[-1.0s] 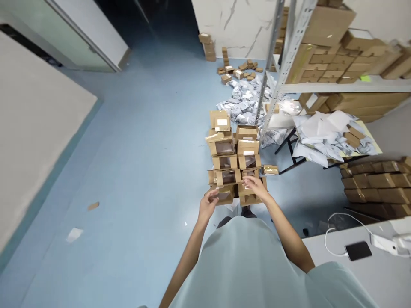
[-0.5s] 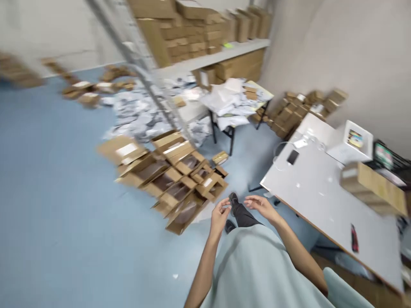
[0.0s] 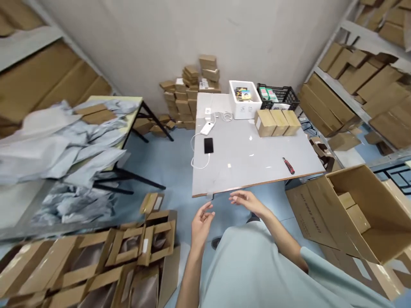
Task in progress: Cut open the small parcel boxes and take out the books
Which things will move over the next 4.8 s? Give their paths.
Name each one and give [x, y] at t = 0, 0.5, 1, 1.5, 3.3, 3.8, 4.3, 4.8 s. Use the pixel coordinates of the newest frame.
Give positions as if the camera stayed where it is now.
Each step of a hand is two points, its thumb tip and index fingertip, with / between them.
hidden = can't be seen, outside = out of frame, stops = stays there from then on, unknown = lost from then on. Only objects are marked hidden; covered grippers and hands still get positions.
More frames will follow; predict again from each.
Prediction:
small taped cardboard parcel with white label: [291, 122] [291, 122] [291, 122] [291, 122] hidden [256, 157] [260, 157] [260, 161]
left hand: [215, 211]/[210, 203] [273, 173]/[270, 167] [280, 155]/[280, 152] [283, 143]/[282, 141] [246, 158]/[244, 155] [243, 165]/[241, 162] [247, 170]/[243, 163] [252, 173]/[248, 168]
right hand: [231, 198]/[229, 197] [280, 169]/[274, 171] [290, 155]/[287, 156] [288, 139]/[294, 136] unknown

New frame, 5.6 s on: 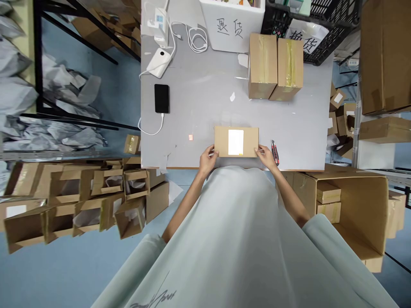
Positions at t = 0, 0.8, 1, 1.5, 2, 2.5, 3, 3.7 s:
left hand: [219, 151]/[216, 144] [217, 150]/[214, 147] [212, 145]/[212, 145] [208, 144]/[210, 144] [219, 156]/[218, 150] [217, 153]/[217, 147] unknown
right hand: [254, 148]/[255, 146] [257, 147]/[257, 145] [259, 143]/[257, 145] [259, 143]/[257, 144] [251, 160]/[251, 148] [254, 149]/[253, 148] [260, 147]/[255, 149] [256, 154]/[253, 150]

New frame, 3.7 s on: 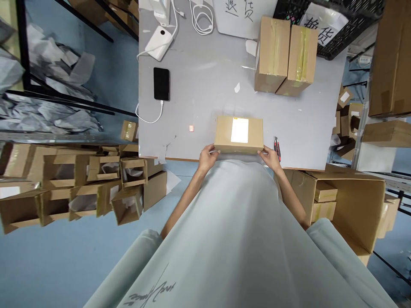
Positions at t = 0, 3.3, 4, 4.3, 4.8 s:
left hand: [219, 151]/[218, 145] [225, 133]/[223, 129] [219, 132]/[221, 130] [224, 135]/[221, 132] [220, 142]/[220, 140]
right hand: [258, 151]/[256, 146] [267, 132]/[261, 135] [266, 139]/[262, 138] [261, 144]/[260, 144] [261, 139]/[257, 144]

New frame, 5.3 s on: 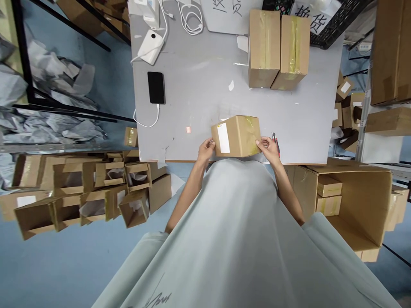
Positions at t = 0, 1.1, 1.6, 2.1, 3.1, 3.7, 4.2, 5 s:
small taped cardboard parcel with white label: [236, 137] [225, 139] [225, 138] [240, 139] [236, 140] [236, 140] [236, 140] [240, 140]
small cardboard parcel with pale tape: [264, 48] [264, 48] [264, 48] [264, 48] [259, 47] [289, 62] [296, 49] [296, 49]
small cardboard parcel with yellow tape: [293, 51] [293, 51] [293, 51] [293, 51] [292, 47] [319, 64] [327, 49] [327, 49]
red and black utility knife: [275, 142] [275, 142] [275, 142] [275, 142] [275, 142] [275, 142] [275, 142] [266, 137]
left hand: [216, 141]/[215, 138] [209, 140]/[202, 131] [202, 139]/[199, 134] [218, 139]/[221, 137] unknown
right hand: [255, 140]/[257, 139] [246, 139]/[246, 138] [243, 140]/[242, 137] [257, 143]/[257, 140] [287, 66]/[297, 76] [309, 84]/[313, 90] [291, 99]/[296, 102] [266, 126]/[267, 131]

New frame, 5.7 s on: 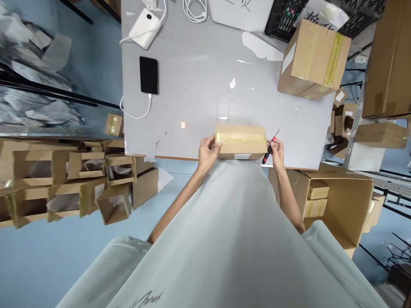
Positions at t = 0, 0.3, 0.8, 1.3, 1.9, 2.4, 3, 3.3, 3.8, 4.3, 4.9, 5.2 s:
small taped cardboard parcel with white label: [240, 142] [239, 140] [237, 142] [232, 143] [236, 145] [238, 146] [237, 144] [238, 144] [241, 144] [232, 146] [265, 143] [259, 147]
red and black utility knife: [270, 149] [269, 148] [257, 139] [222, 140] [219, 142] [217, 145] [240, 146] [276, 147] [281, 148] [266, 148] [296, 143] [279, 146]
left hand: [222, 141]/[218, 135] [222, 144]/[217, 136] [224, 148]/[220, 134] [224, 150]/[222, 135] [225, 153]/[225, 138] [227, 151]/[225, 136] [223, 150]/[220, 134] [223, 150]/[219, 134] [231, 139]/[218, 130] [211, 140]/[200, 131] unknown
right hand: [272, 140]/[273, 141] [270, 141]/[272, 141] [258, 143]/[261, 138] [233, 140]/[231, 140] [234, 144]/[230, 144] [229, 147]/[226, 146] [236, 149]/[236, 149] [270, 147]/[266, 148] [276, 149]/[276, 148] [254, 143]/[258, 145] [285, 145]/[289, 137] [275, 147]/[276, 138]

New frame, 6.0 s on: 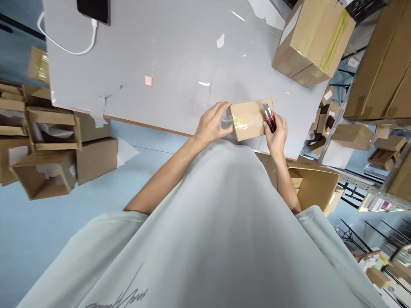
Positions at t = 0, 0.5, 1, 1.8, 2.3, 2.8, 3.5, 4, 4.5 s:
small taped cardboard parcel with white label: [250, 120] [250, 120] [252, 120] [253, 122] [252, 121] [239, 118] [238, 115] stops
red and black utility knife: [270, 119] [256, 128] [241, 131] [238, 134] [242, 148] [277, 132] [263, 133] [260, 133] [259, 131]
left hand: [236, 127]/[233, 105] [234, 127]/[232, 104] [232, 127]/[233, 104] [232, 130]/[234, 110] [232, 129]/[234, 107] [221, 117]/[223, 95] [254, 127]/[258, 111] stops
right hand: [266, 121]/[268, 109] [251, 134]/[257, 118] [242, 140]/[242, 122] [242, 145]/[240, 128] [246, 160]/[243, 143] [271, 134]/[274, 129] [261, 140]/[265, 128] [258, 142]/[265, 129] [254, 148]/[265, 128]

